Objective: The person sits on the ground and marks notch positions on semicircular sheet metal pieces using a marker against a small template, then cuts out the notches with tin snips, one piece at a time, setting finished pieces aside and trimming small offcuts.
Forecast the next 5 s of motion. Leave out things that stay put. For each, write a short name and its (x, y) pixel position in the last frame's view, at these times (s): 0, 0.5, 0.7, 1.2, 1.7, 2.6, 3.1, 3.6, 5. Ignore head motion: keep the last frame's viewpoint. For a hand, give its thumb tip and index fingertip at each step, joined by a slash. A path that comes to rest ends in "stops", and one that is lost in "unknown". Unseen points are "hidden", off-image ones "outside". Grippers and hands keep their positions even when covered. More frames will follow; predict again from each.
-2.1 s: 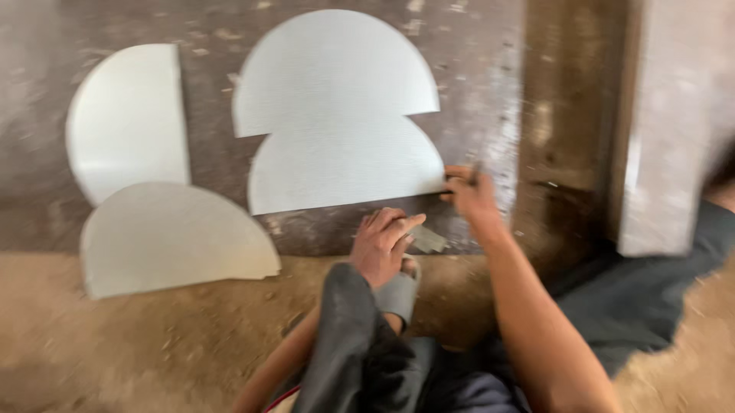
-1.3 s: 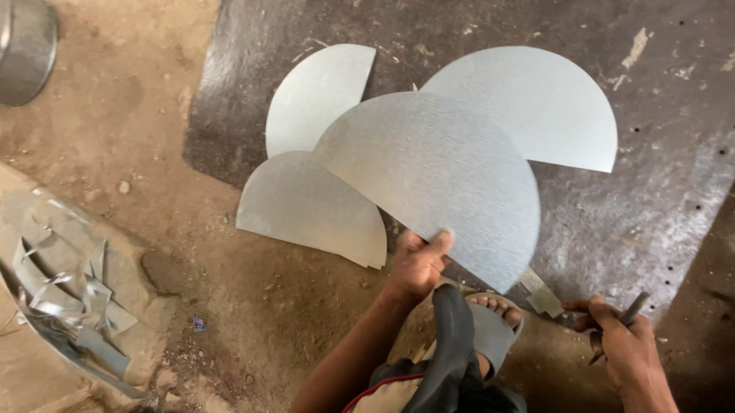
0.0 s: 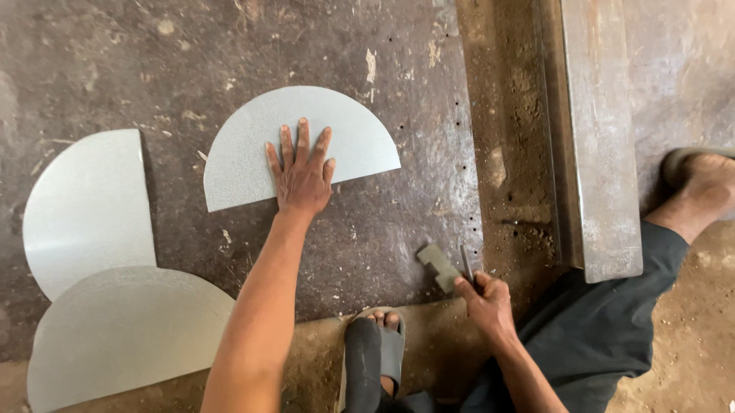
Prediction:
semicircular sheet metal piece: (301, 147) (315, 183) (314, 187) (329, 230) stops
small notched metal template: (440, 266) (417, 239) (427, 243) (387, 246) (393, 239) stops
thin dark marking scriber: (470, 273) (446, 241) (455, 248) (437, 231) (471, 279) (458, 282) (459, 282) (459, 280) (449, 261)
left hand: (337, 158)/(332, 125) (331, 187)/(321, 161) (333, 179)/(320, 144) (358, 232)/(342, 201) (400, 255)/(393, 232) (406, 253)/(400, 233) (406, 254)/(401, 234) (407, 254)/(401, 234) (381, 260)/(377, 242)
right hand: (456, 279)/(460, 287) (437, 250)/(443, 258) (442, 256)/(450, 267) (423, 235)/(437, 229) (460, 256)/(451, 269) (446, 267)/(443, 276) (448, 267)/(443, 272) (444, 268)/(444, 270) (433, 248)/(431, 244)

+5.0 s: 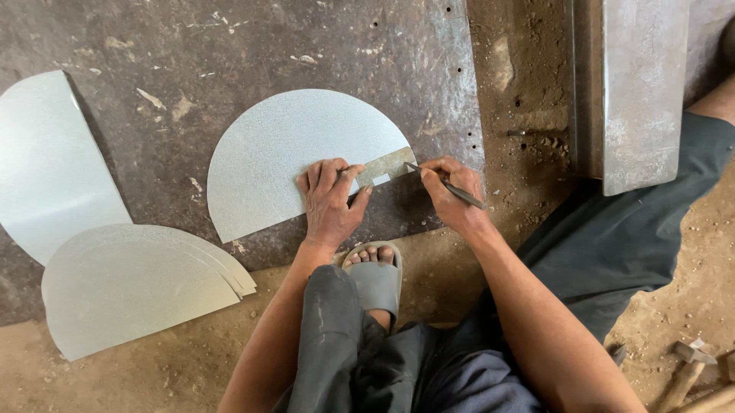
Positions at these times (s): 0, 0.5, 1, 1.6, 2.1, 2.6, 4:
thin dark marking scriber: (446, 185) (445, 184) (445, 184) (405, 211) (412, 225) (402, 209) (441, 200)
left hand: (368, 190)/(361, 171) (368, 189)/(359, 169) (358, 167)/(385, 146) (361, 157)/(396, 157) stops
right hand: (426, 172)/(425, 168) (427, 172)/(425, 168) (427, 170)/(424, 166) (389, 196)/(389, 197) (393, 206)/(392, 202) (387, 192)/(388, 197) (427, 179)/(424, 174)

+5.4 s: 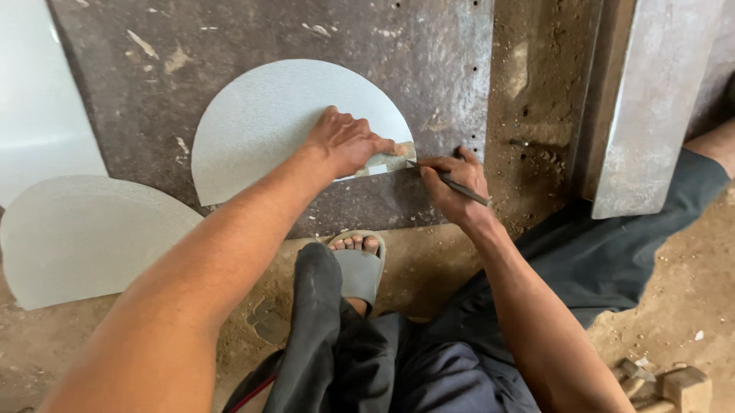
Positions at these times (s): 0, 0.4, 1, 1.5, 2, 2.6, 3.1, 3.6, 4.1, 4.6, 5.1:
semicircular sheet metal piece: (300, 127) (300, 127) (300, 127) (303, 127) (233, 40) (282, 116) stops
small notched metal template: (387, 158) (387, 156) (390, 197) (390, 197) (380, 188) (403, 192) (366, 151) stops
thin dark marking scriber: (450, 182) (474, 170) (446, 153) (448, 145) (418, 179) (437, 173) (463, 165) (444, 202) stops
left hand: (367, 145)/(395, 154) (378, 145)/(390, 151) (366, 191)/(360, 155) (339, 185)/(303, 129) (225, 109)/(240, 132) (291, 179)/(304, 193) (369, 173)/(365, 131) (372, 163)/(369, 140) stops
right hand: (428, 168)/(424, 164) (445, 154)/(441, 153) (423, 138)/(410, 133) (418, 130)/(418, 130) (409, 180)/(415, 163) (425, 186)/(429, 186) (436, 158)/(452, 184) (433, 183)/(433, 195) (435, 184)/(436, 199) (433, 184)/(433, 194) (431, 183)/(432, 194)

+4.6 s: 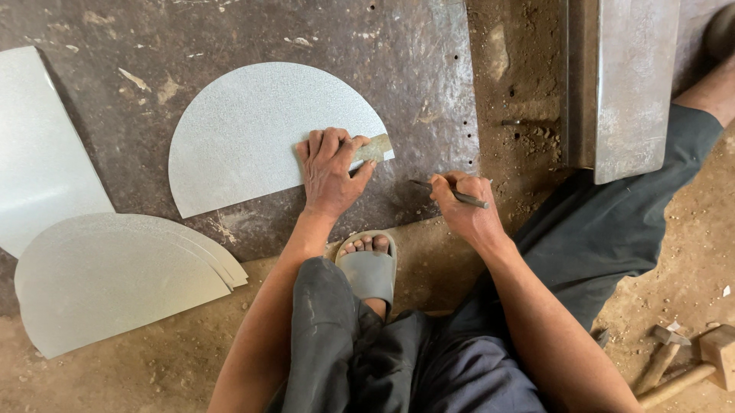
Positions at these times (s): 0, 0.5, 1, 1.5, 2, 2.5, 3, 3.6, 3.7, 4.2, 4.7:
thin dark marking scriber: (451, 194) (450, 195) (450, 196) (425, 173) (426, 175) (426, 176) (423, 176) (432, 176) (433, 173) (392, 206) (384, 195)
left hand: (372, 166)/(366, 145) (373, 165)/(365, 145) (372, 166)/(365, 144) (372, 166)/(364, 142) (336, 179)/(329, 156) (335, 176)/(327, 153) (340, 172)/(339, 151) (339, 163)/(373, 145) (342, 164)/(371, 145) (339, 165)/(367, 147) (338, 145)/(371, 144)
right hand: (436, 178)/(437, 189) (433, 178)/(436, 188) (424, 181)/(427, 183) (405, 159)/(405, 157) (403, 160)/(402, 156) (403, 161)/(402, 157) (403, 161)/(401, 155) (414, 152)/(410, 148) (413, 154)/(409, 147) (370, 185)/(372, 197) (361, 173)/(360, 177)

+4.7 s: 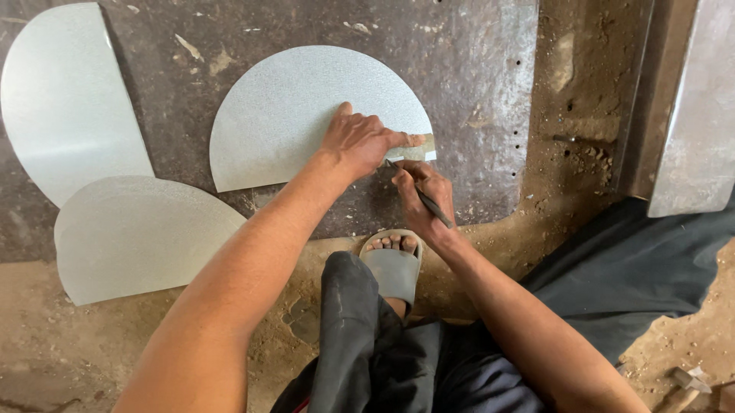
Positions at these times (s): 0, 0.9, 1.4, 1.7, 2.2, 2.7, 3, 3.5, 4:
thin dark marking scriber: (421, 196) (419, 192) (443, 185) (425, 206) (461, 197) (448, 191) (444, 204) (468, 194) (446, 184)
right hand: (402, 171)/(399, 174) (401, 174)/(400, 170) (421, 165)/(418, 169) (412, 184)/(417, 199) (441, 170)/(434, 168) (435, 164)/(433, 162) (434, 176)/(438, 191) (449, 166)/(445, 158) (433, 165)/(431, 170)

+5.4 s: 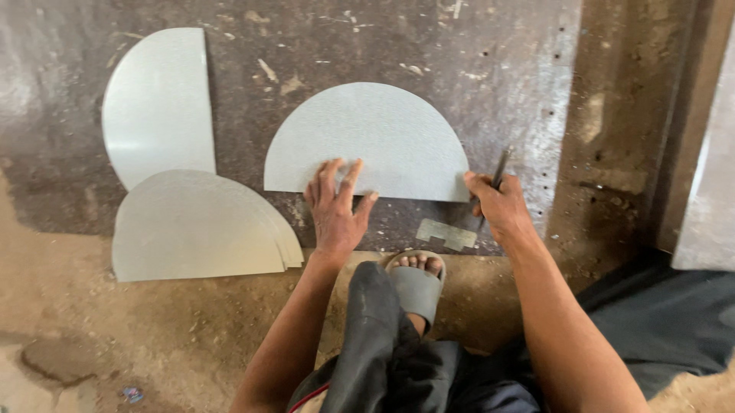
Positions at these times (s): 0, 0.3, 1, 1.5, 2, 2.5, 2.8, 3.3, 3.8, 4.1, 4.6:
semicircular sheet metal piece: (367, 146) (391, 152) (333, 70) (317, 91) (272, 102) (191, 226) (203, 228) (247, 207) stops
small notched metal template: (446, 235) (446, 235) (446, 235) (446, 235) (446, 235) (446, 235) (446, 235) (445, 235) (517, 223) (518, 219) (557, 236)
thin dark marking scriber: (494, 186) (506, 199) (522, 238) (518, 240) (517, 233) (520, 231) (500, 227) (464, 220) (525, 223) (526, 215) (566, 237)
left hand: (375, 195)/(359, 164) (398, 211)/(380, 168) (328, 130)/(331, 120) (320, 148)/(321, 136) (276, 157)/(278, 150) (165, 261)/(182, 244) (189, 288)/(201, 247) (383, 223)/(381, 189) (324, 220)/(332, 198) (329, 265)/(352, 254) outside/(489, 410)
right hand: (465, 176)/(464, 185) (486, 196)/(492, 211) (514, 216)/(505, 232) (505, 218)/(499, 230) (504, 213)/(499, 223) (509, 211)/(505, 219) (505, 223)/(504, 232) (455, 245)/(467, 242) (510, 236)/(520, 239) (509, 225)/(517, 228) (549, 243)/(551, 244)

